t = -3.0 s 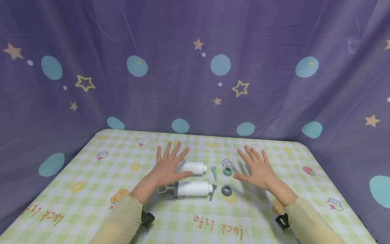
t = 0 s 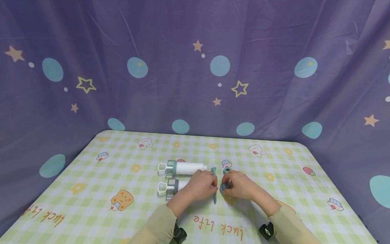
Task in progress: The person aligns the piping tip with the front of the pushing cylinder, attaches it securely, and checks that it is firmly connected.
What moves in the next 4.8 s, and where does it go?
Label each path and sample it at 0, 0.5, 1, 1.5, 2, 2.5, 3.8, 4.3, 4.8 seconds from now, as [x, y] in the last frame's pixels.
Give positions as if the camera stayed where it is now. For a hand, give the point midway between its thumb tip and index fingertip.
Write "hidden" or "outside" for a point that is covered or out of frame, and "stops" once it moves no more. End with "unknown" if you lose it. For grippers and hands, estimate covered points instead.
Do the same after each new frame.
white piping cylinder with gray handle: [182, 185] [182, 185] [182, 185] [182, 185] [182, 185] [182, 185] [187, 190] [188, 189] [190, 182]
gray piping tip: [215, 196] [215, 190] [214, 175] [216, 172] [219, 173] [222, 174] [226, 177] [225, 180] [224, 179]
gray screw ring: [226, 186] [225, 182] [222, 176] [220, 174] [219, 173] [219, 171] [221, 175] [220, 178] [218, 179]
left hand: [212, 188] [211, 182] [207, 169] [209, 168] [211, 171] [213, 174] [198, 188] [198, 186] [201, 179]
right hand: [219, 188] [219, 182] [217, 177] [213, 175] [213, 174] [212, 173] [216, 175] [215, 178] [213, 178]

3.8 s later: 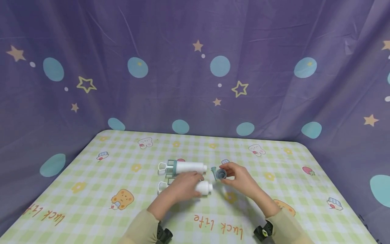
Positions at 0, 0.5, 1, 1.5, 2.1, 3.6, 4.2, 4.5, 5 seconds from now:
white piping cylinder with gray handle: [188, 188] [189, 186] [191, 180] stops
left hand: [198, 187] [198, 185] [201, 178] [203, 178] stops

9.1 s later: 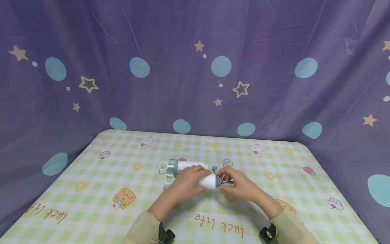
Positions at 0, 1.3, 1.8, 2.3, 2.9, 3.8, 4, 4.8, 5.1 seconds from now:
white piping cylinder with gray handle: [194, 180] [195, 189] stops
gray piping tip: [227, 182] [228, 190] [228, 193] stops
gray screw ring: [218, 181] [219, 191] stops
left hand: [206, 182] [207, 192] [209, 190] [213, 177] [215, 168] [212, 170] [211, 170] [210, 168] [208, 164]
right hand: [213, 182] [214, 190] [214, 190] [221, 183] [222, 175] [221, 168] stops

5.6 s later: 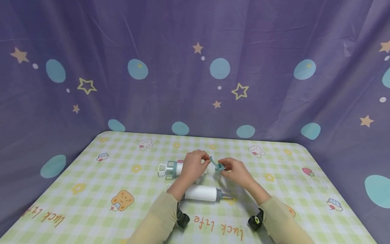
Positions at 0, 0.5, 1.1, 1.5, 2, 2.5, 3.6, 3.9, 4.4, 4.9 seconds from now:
white piping cylinder with green handle: [181, 169] [181, 169] [181, 169] [181, 169] [181, 169] [185, 169] [190, 166] stops
green piping tip: [214, 163] [216, 164] [219, 165] [220, 164] [221, 165] [219, 167] stops
left hand: [206, 161] [208, 162] [210, 165] [210, 165] [202, 165] [195, 168] [200, 166] stops

